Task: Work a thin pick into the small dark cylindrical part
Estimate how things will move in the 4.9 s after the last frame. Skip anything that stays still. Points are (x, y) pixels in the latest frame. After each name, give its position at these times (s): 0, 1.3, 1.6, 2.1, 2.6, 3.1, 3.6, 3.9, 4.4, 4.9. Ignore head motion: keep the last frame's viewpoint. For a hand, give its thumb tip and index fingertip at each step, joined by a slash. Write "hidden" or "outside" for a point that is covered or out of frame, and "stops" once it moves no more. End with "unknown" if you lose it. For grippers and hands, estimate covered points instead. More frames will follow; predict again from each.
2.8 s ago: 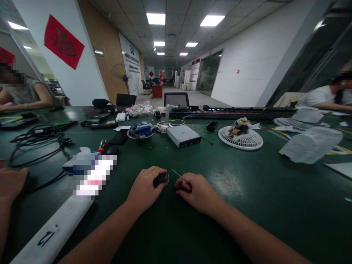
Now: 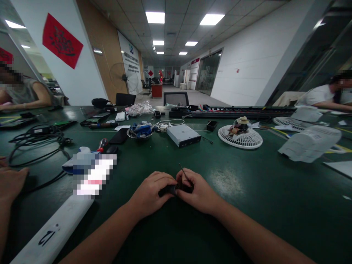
small dark cylindrical part: (168, 190) (172, 195) (170, 191) (162, 176) (165, 181) (167, 184) stops
small round metallic insert: hidden (178, 193) (177, 189) (166, 174) (171, 180) (172, 183) (173, 183) (172, 184) (173, 182) (173, 185)
left hand: (172, 194)/(177, 185) (175, 200)/(183, 189) (175, 195)/(180, 185) (164, 180)/(167, 172) (167, 184)/(172, 177) (166, 187)/(173, 178) stops
right hand: (178, 192)/(191, 188) (179, 193)/(195, 188) (176, 188)/(188, 187) (184, 179)/(179, 179) (183, 182)/(178, 182) (183, 186)/(179, 186) (182, 186)/(178, 186) (182, 186)/(179, 187) (184, 183)/(180, 183) (182, 186)/(179, 188)

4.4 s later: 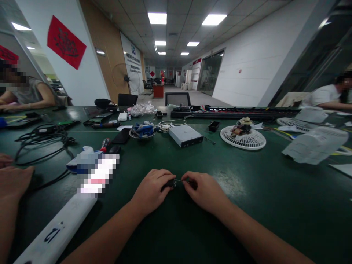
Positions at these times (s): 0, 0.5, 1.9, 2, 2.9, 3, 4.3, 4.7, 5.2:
small dark cylindrical part: (170, 183) (170, 186) (170, 183) (170, 183) (170, 182) (167, 179) (164, 176) (168, 180) (171, 188)
left hand: (169, 187)/(177, 179) (169, 188)/(177, 180) (169, 187)/(176, 178) (169, 187)/(176, 178) (169, 185)/(175, 176) (167, 182)/(171, 172) (165, 180)/(167, 173) (170, 185)/(170, 178) (175, 195)/(177, 185)
right hand: (186, 183)/(182, 184) (185, 186)/(181, 188) (187, 183)/(185, 185) (186, 184)/(182, 185) (186, 183)/(187, 186) (182, 183)/(186, 183) (176, 184)/(176, 185) (178, 181)/(177, 181) (177, 185)/(178, 184)

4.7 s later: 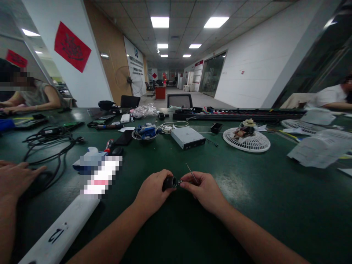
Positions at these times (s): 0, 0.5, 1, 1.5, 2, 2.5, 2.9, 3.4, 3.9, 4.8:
small dark cylindrical part: (170, 183) (173, 190) (174, 187) (176, 192) (170, 183) (171, 184) (171, 185) (170, 184) (168, 182) (172, 187)
thin metal pick with black handle: (195, 179) (191, 182) (190, 186) (191, 184) (191, 179) (190, 186) (191, 185) (190, 185) (195, 178) (192, 181)
small round metallic insert: (179, 183) (179, 189) (179, 186) (181, 192) (175, 183) (176, 185) (179, 185) hidden hidden (179, 186)
left hand: (172, 188)/(172, 180) (177, 198)/(180, 187) (177, 193)/(179, 182) (178, 198)/(182, 190) (173, 188)/(175, 179) (173, 190)/(176, 180) (173, 191)/(176, 182) (172, 190)/(175, 179) (171, 187)/(173, 176) (176, 193)/(179, 182)
right hand: (181, 184)/(180, 183) (180, 187)/(181, 186) (179, 186)/(178, 186) (179, 194)/(182, 189) (188, 180)/(185, 178) (187, 188)/(182, 188) (187, 188)/(183, 189) (188, 186)/(184, 187) (189, 181)/(189, 178) (182, 188)/(180, 186)

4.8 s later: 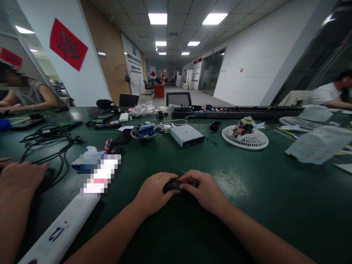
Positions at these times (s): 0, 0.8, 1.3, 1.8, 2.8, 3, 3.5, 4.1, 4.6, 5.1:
small dark cylindrical part: (172, 185) (168, 178) (169, 180) (170, 182) (171, 183) (170, 183) (170, 182) (166, 178) (171, 185) (173, 190)
thin metal pick with black handle: (191, 178) (191, 176) (190, 181) (190, 186) (191, 184) (191, 186) (189, 181) (185, 189) (191, 181) (192, 180)
small round metallic insert: (179, 183) (173, 176) (175, 180) (176, 183) (179, 182) (178, 184) (178, 191) (178, 187) (178, 184) (180, 189)
left hand: (176, 191)/(179, 180) (173, 184)/(173, 172) (172, 186)/(174, 174) (172, 187)/(175, 178) (172, 188)/(177, 178) (172, 187)/(177, 177) (172, 186)/(176, 176) (167, 182)/(171, 172) (175, 192)/(178, 180) (179, 196)/(183, 185)
right hand: (181, 185)/(179, 183) (189, 176)/(184, 176) (188, 182)/(182, 181) (188, 186)/(183, 187) (187, 184)/(182, 185) (186, 187)/(181, 188) (186, 184)/(183, 182) (182, 191)/(180, 185) (180, 185)/(178, 183) (179, 189)/(183, 184)

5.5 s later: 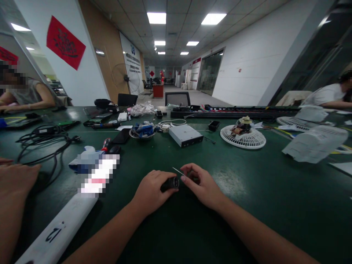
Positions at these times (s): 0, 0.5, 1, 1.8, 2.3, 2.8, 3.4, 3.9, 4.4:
small dark cylindrical part: (171, 183) (168, 181) (168, 181) (170, 182) (169, 182) (164, 177) (171, 186) (172, 186) (174, 190)
thin metal pick with black handle: (186, 176) (189, 184) (189, 183) (190, 182) (188, 182) (185, 186) (191, 178) (187, 183) (189, 181)
small round metallic insert: (177, 183) (174, 180) (174, 181) (178, 182) (180, 194) (179, 190) (178, 185) (178, 186) (180, 188)
left hand: (175, 189)/(176, 178) (171, 186)/(173, 175) (170, 186)/(174, 176) (171, 187)/(176, 177) (171, 186)/(176, 176) (167, 180)/(168, 170) (176, 193)/(180, 182) (177, 194)/(179, 183) (179, 197)/(182, 184)
right hand: (182, 178)/(180, 172) (186, 186)/(180, 185) (186, 184)/(181, 184) (186, 183)/(182, 183) (184, 184)/(181, 187) (179, 194)/(180, 192) (180, 185)/(178, 185) (179, 182)/(182, 187) (178, 187)/(183, 182)

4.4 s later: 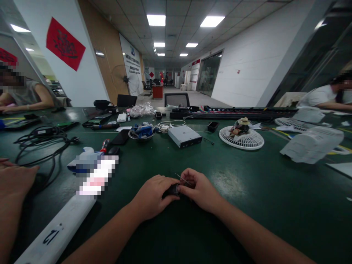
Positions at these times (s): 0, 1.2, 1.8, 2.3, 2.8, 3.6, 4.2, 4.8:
small dark cylindrical part: (172, 191) (173, 190) (168, 181) (168, 184) (168, 184) (168, 184) (169, 184) (170, 187)
small round metallic insert: (178, 189) (178, 189) (172, 180) (173, 183) (174, 184) (175, 184) stops
left hand: (177, 198)/(180, 185) (178, 197)/(181, 185) (171, 186)/(170, 177) (169, 188)/(172, 179) (170, 188)/(173, 180) (171, 190)/(173, 181) (173, 190)/(174, 181) (175, 194)/(176, 183)
right hand: (176, 188)/(181, 183) (177, 188)/(180, 187) (184, 184)/(180, 183) (182, 187)/(179, 189) (182, 186)/(178, 188) (178, 190)/(176, 187) (178, 190)/(174, 185) (179, 186)/(176, 183)

